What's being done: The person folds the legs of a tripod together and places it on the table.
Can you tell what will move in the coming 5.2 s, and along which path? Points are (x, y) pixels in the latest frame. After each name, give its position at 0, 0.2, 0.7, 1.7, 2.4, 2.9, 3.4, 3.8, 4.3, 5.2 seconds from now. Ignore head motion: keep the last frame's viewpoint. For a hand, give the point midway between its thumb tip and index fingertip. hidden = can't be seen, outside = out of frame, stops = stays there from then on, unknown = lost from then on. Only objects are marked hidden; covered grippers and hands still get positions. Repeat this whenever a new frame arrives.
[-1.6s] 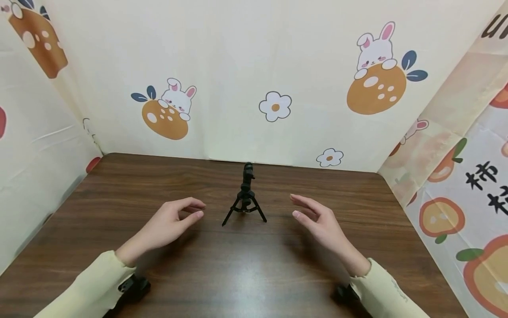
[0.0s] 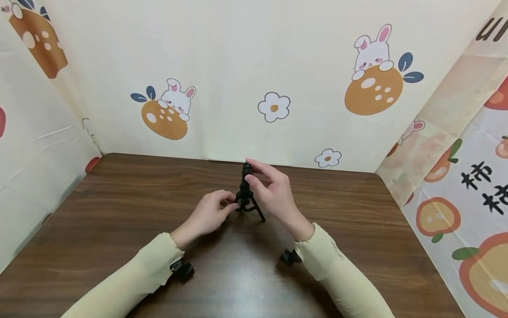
right hand: (246, 170) (246, 169) (247, 169) (253, 176) (251, 207) (248, 218) (248, 218) (250, 218) (249, 213) (248, 205)

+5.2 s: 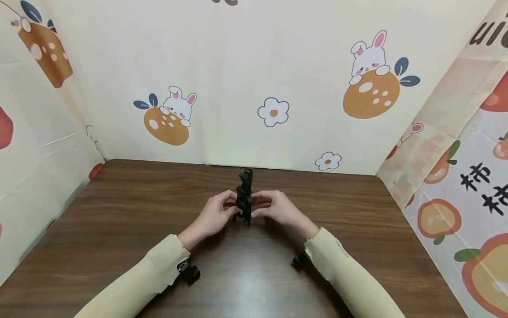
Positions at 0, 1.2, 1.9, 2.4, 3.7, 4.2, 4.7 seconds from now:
left hand: (241, 206) (244, 215) (243, 217) stops
right hand: (249, 209) (248, 221) (252, 220) (252, 217) (256, 218) (251, 226) (253, 227)

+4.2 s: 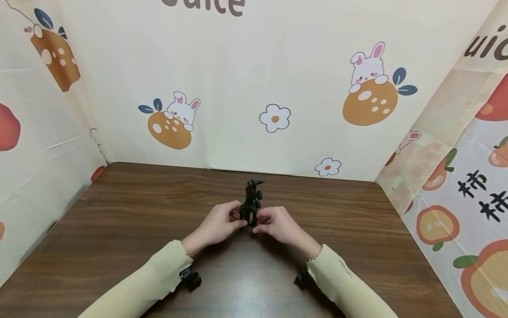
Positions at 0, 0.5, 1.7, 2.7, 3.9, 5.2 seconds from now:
left hand: (246, 220) (245, 222) (245, 221) (246, 220) (240, 224) (222, 212)
right hand: (252, 229) (253, 230) (256, 222) (255, 215) (270, 180) (277, 210)

